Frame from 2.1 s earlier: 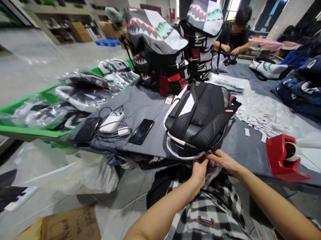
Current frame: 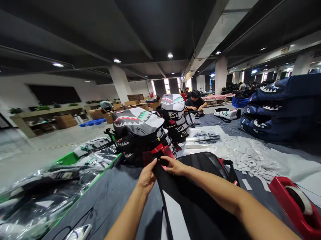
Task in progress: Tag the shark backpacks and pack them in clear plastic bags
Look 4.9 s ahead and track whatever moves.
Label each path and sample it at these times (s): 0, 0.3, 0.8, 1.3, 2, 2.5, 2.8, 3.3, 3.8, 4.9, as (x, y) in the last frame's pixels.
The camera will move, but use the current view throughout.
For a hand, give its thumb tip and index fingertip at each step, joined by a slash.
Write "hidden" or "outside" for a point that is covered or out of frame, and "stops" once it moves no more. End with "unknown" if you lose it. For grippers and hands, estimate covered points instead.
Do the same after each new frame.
black and white shark backpack: (201, 200) (210, 217) (212, 215) (207, 203) (214, 210) (220, 232) (219, 229) (208, 212) (210, 218) (214, 231)
right hand: (164, 170)/(160, 163) (180, 170)/(179, 170) (231, 171)/(231, 172) (220, 158)/(222, 159) (234, 182)/(235, 181) (233, 157)/(233, 156) (218, 149)/(219, 145) (196, 163)/(197, 154) (202, 170)/(203, 162) (205, 167)/(200, 159)

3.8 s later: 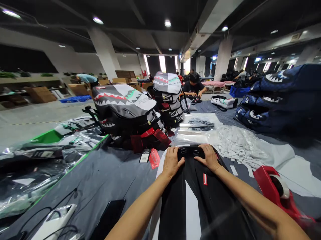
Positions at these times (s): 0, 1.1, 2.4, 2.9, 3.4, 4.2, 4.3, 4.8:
black and white shark backpack: (198, 200) (200, 209) (193, 181) (191, 175) (191, 191) (190, 193) (191, 191) (192, 203)
left hand: (181, 157)/(180, 149) (194, 165)/(188, 154) (192, 160)/(189, 153) unknown
right hand: (194, 157)/(196, 149) (197, 153)/(193, 145) (172, 154)/(171, 148) (172, 159)/(170, 156) (183, 178)/(183, 179) outside outside (191, 220)/(192, 218)

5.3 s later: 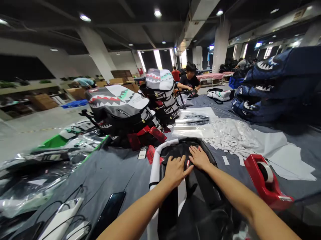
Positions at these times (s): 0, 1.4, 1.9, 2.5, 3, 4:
black and white shark backpack: (191, 193) (192, 181) (192, 179) (193, 178) (193, 177) (190, 178)
clear plastic bag: hidden (191, 130) (194, 129) (184, 123) (189, 122) (180, 129)
left hand: (192, 166)/(187, 155) (190, 159)/(188, 148) (190, 159)/(188, 147) (188, 157)/(187, 147) (187, 149)/(187, 146) (153, 130)/(154, 133)
right hand: (189, 156)/(187, 149) (198, 131)/(200, 132) (201, 120)/(201, 121) (189, 113)/(190, 116) (199, 117)/(199, 108) (204, 128)/(208, 128)

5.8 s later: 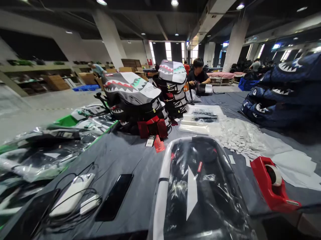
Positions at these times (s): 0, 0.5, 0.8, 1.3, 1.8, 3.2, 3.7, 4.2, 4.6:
black and white shark backpack: hidden (197, 196) (197, 184) (191, 158) stops
clear plastic bag: hidden (198, 196) (198, 192) (186, 167) (186, 170) (191, 170) (199, 170) (196, 168) (194, 169)

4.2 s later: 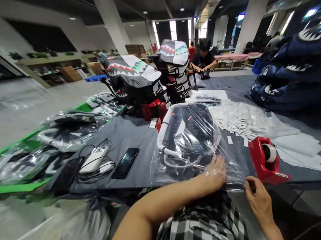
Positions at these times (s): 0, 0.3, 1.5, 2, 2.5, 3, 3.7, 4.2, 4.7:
clear plastic bag: (193, 145) (190, 145) (194, 151) (183, 153) (191, 150) (189, 150) (190, 147) (190, 146) (191, 143)
left hand: (225, 172)/(226, 169) (154, 172)/(151, 170) (151, 179)/(156, 186) (162, 175)/(160, 176) (143, 179)/(146, 170) (148, 188)/(147, 187) (144, 165)/(147, 166) (187, 169)/(183, 166) (182, 161)/(181, 164)
right hand: (245, 180)/(246, 179) (241, 189)/(245, 190) unknown

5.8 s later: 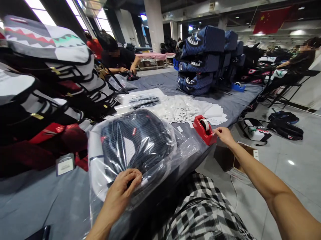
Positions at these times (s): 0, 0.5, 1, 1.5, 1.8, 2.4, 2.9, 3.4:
clear plastic bag: (135, 159) (140, 156) (133, 156) (135, 153) (138, 151) (136, 160) (137, 159) (136, 156)
left hand: (142, 175)/(140, 183) (143, 174)/(142, 184) (141, 174)/(140, 184) (140, 180)/(141, 183) (112, 197)/(111, 203) (111, 197)/(110, 203) (110, 199)/(109, 204) (113, 194)/(111, 202)
right hand: (213, 130)/(217, 134) (200, 145)/(205, 153) (155, 167)/(156, 160) (159, 177)/(162, 162) (158, 175)/(161, 161) (212, 128)/(214, 134) (217, 136)/(221, 142) (149, 183)/(161, 178)

